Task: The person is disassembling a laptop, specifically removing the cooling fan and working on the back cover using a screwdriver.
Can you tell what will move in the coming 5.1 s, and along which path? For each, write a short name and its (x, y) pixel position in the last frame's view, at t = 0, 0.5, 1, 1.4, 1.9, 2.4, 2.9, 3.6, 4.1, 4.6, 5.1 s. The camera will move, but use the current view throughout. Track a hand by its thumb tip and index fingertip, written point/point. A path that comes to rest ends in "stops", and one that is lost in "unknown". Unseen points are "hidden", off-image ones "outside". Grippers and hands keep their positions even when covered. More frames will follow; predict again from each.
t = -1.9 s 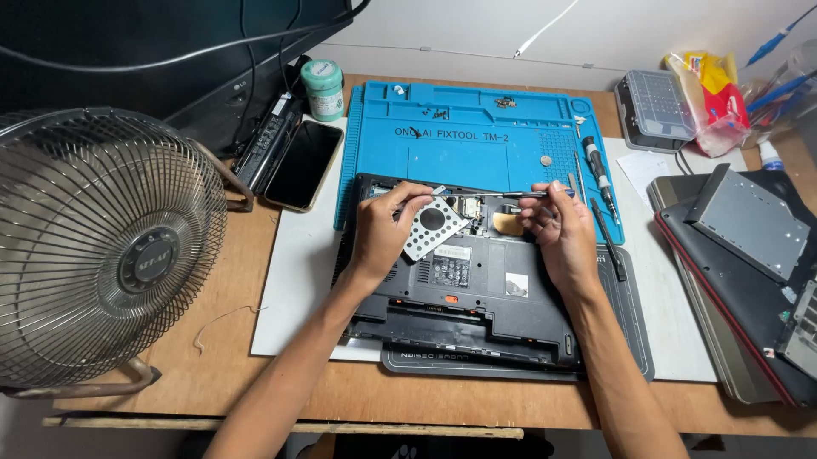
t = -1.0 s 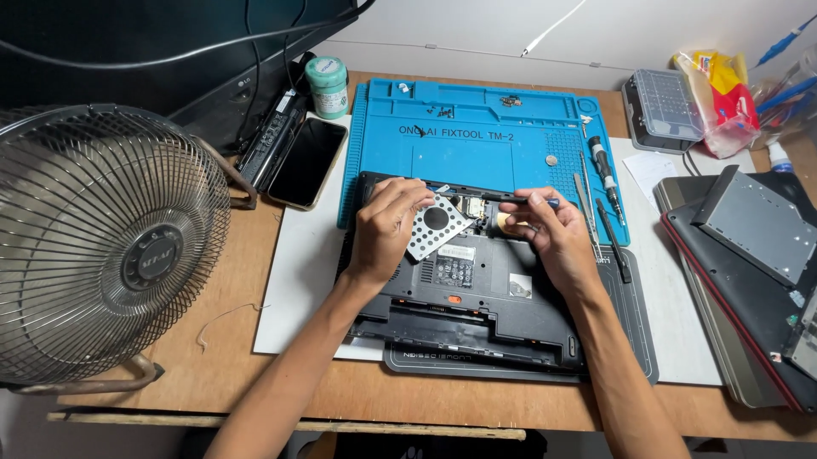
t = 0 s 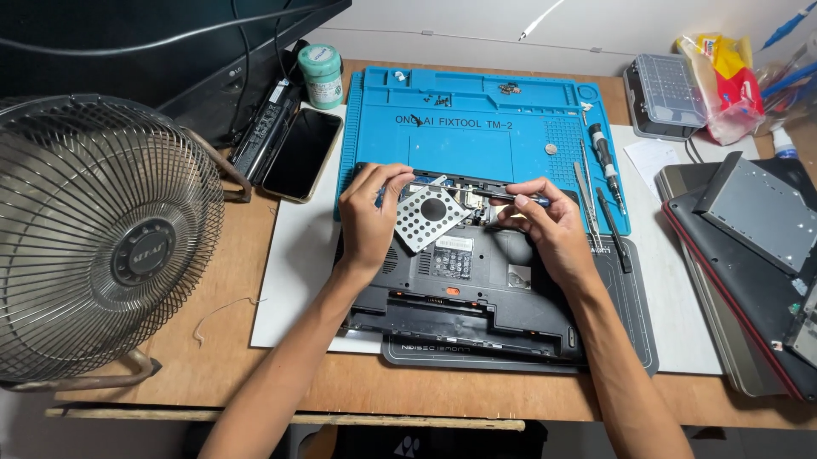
perforated metal drive caddy: (429, 217) (434, 218) (435, 217) (434, 216) (435, 215) (438, 215) (441, 193) (576, 224) (568, 240) (567, 230) (564, 224)
long thin screwdriver with black and blue handle: (486, 193) (487, 195) (490, 195) (492, 194) (538, 157) (514, 168) (504, 171) (659, 206) (655, 221) (659, 222) (648, 216)
black laptop with open underside: (462, 265) (462, 265) (462, 265) (462, 265) (462, 265) (462, 265) (462, 265) (463, 264) (464, 266) (454, 240) (451, 240)
left hand: (406, 173)/(412, 172) (438, 197)/(440, 195) (440, 199)/(445, 192) (441, 201)/(445, 189) (451, 210)/(427, 165) (453, 238)/(448, 182) (458, 196)/(425, 141) (375, 221)/(342, 184) (385, 219)/(361, 186) (391, 175)/(368, 141) (401, 181)/(380, 145)
right hand: (518, 198)/(509, 188) (516, 197)/(504, 189) (519, 195)/(506, 189) (523, 191)/(511, 188) (537, 196)/(535, 172) (523, 191)/(508, 187) (475, 223)/(504, 221) (609, 224)/(626, 236) (601, 237)/(621, 248) (600, 231)/(621, 247) (594, 226)/(610, 241)

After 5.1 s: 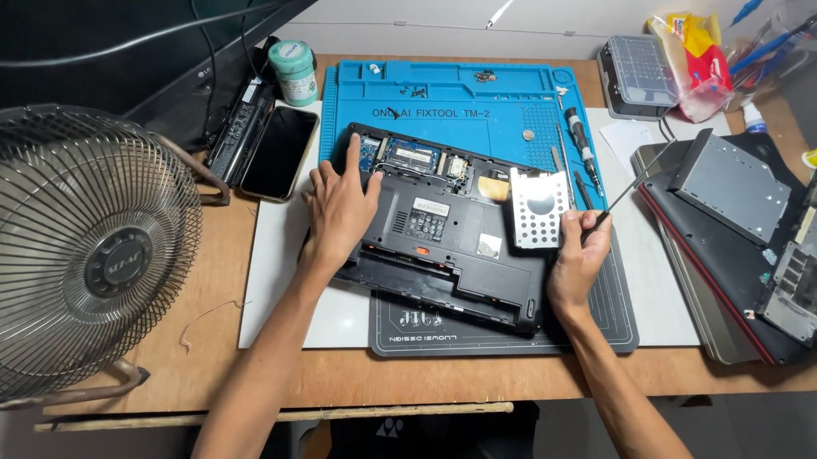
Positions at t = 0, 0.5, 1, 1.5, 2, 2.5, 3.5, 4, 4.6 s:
perforated metal drive caddy: (540, 210) (521, 179) (510, 172) (508, 179) (504, 182) (504, 180) (503, 181) (506, 183) (512, 179)
long thin screwdriver with black and blue handle: (619, 199) (574, 128) (548, 142) (536, 152) (531, 154) (527, 154) (529, 152) (569, 137) (541, 148)
left hand: (378, 176)/(355, 141) (499, 159)/(494, 145) (487, 166)/(488, 139) (479, 164)/(476, 153) (474, 168)/(468, 174) (475, 167)/(469, 174) (478, 172)/(472, 176) (478, 173)/(471, 176) (488, 166)/(482, 171)
right hand: (568, 211)/(584, 225) (548, 158)/(564, 169) (500, 200)/(542, 187) (504, 206)/(540, 192) (503, 209)/(536, 195) (504, 206)/(536, 194) (516, 190)/(538, 192) (559, 171)/(563, 177) (508, 202)/(544, 189)

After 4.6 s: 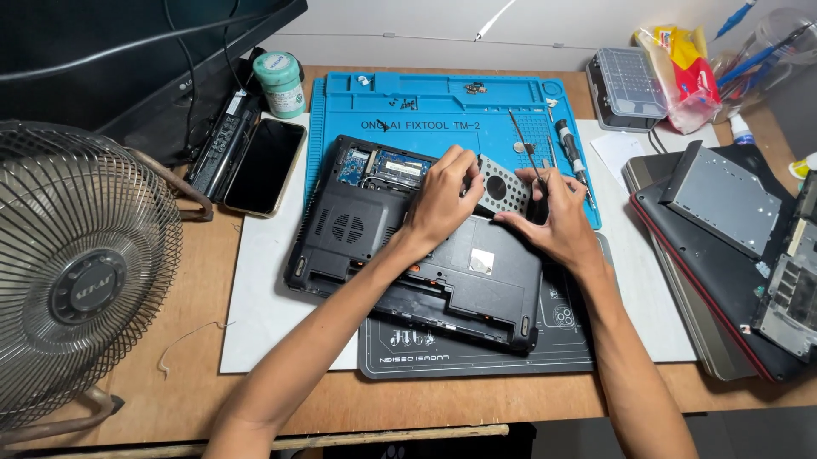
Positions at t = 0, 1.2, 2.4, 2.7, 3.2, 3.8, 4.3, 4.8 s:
left hand: (478, 178)/(472, 183) (472, 189)/(465, 192) (474, 192)/(468, 193) (472, 193)/(468, 193) (472, 193)/(472, 187) (467, 193)/(470, 184) (468, 193)/(466, 184) (474, 195)/(466, 185)
right hand: (499, 215)/(535, 201) (502, 217)/(534, 205) (508, 206)/(535, 203) (506, 205)/(532, 202) (513, 200)/(537, 203) (531, 193)/(546, 199) (528, 189)/(548, 196) (520, 205)/(539, 220)

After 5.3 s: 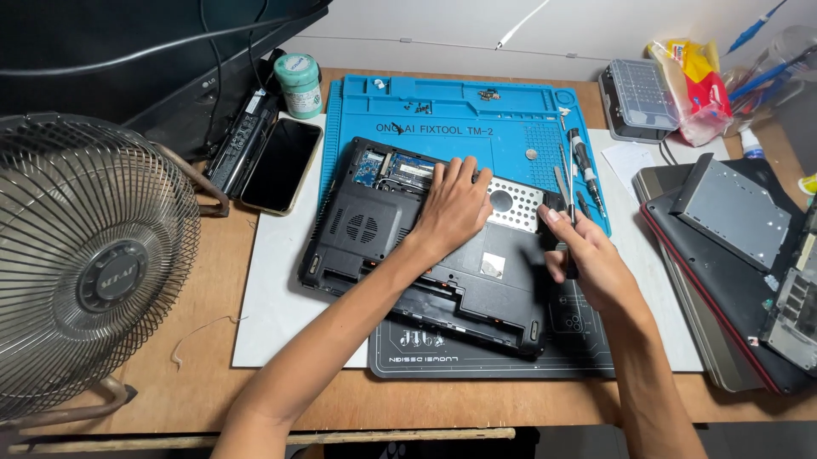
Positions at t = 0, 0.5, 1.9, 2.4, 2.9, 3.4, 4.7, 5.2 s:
long thin screwdriver with black and blue handle: (571, 191) (573, 188) (527, 179) (528, 185) (529, 183) (528, 183) (536, 180) (536, 180)
left hand: (483, 197)/(481, 187) (481, 198)/(483, 187) (481, 173)/(497, 155) (495, 173)/(500, 161) (496, 174)/(499, 174) (494, 170)/(498, 172) (469, 151)/(470, 162) (472, 151)/(471, 164)
right hand: (549, 209)/(555, 221) (553, 201)/(561, 216) (539, 194)/(536, 178) (543, 193)/(537, 180) (543, 194)/(538, 181) (543, 195)/(536, 181) (562, 190)/(550, 182) (560, 190)/(548, 181)

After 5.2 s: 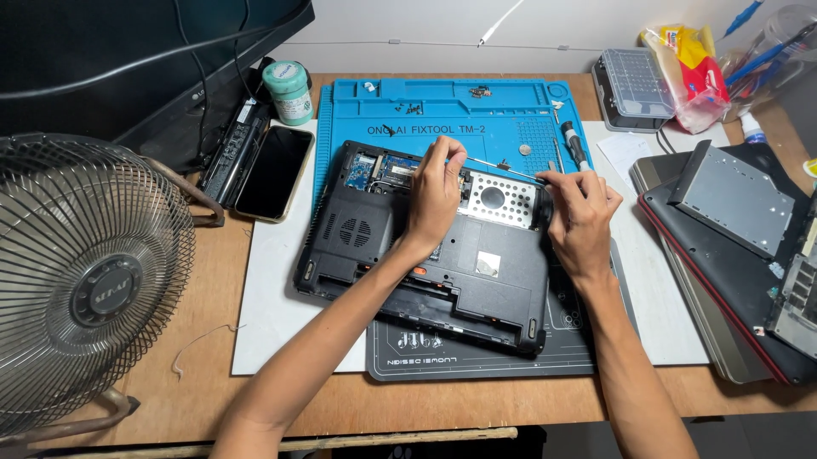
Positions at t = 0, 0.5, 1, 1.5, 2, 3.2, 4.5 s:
long thin screwdriver with black and blue handle: (527, 176) (541, 167) (561, 106) (552, 111) (521, 133) (484, 165) (488, 161)
left hand: (460, 150)/(460, 164) (458, 146)/(454, 138) (419, 139)/(433, 144) (411, 137)/(430, 144) (417, 140)/(433, 145) stops
right hand: (552, 186)/(539, 177) (560, 181)/(551, 164) (585, 133)/(617, 105) (589, 81)/(662, 45) (542, 103)/(582, 75) (476, 159)/(519, 120) (494, 149)/(518, 125)

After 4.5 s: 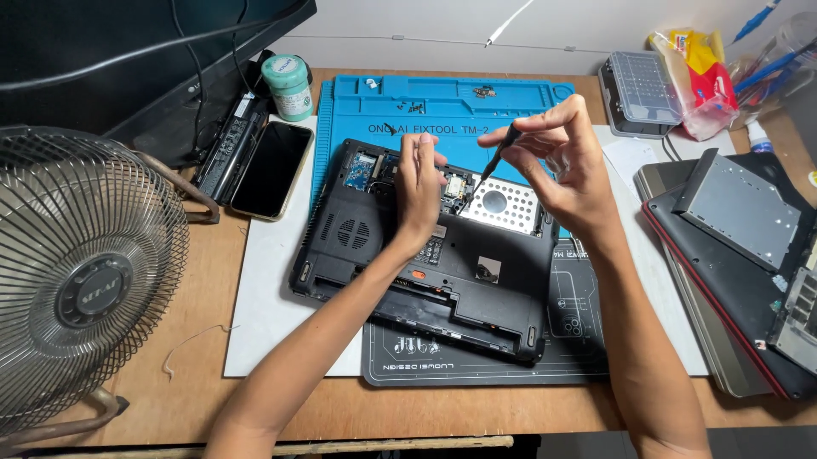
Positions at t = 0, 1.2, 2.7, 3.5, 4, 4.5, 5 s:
long thin screwdriver with black and blue handle: (492, 164) (489, 171) (507, 139) stops
left hand: (423, 138)/(437, 147) (425, 138)/(437, 147) (471, 153)/(484, 150) (482, 159)/(486, 156) (484, 160)/(484, 156) (481, 159)/(479, 162) (476, 156)/(475, 159)
right hand: (498, 152)/(523, 128) (497, 163)/(527, 133) (516, 124)/(563, 88) (526, 120)/(566, 87) stops

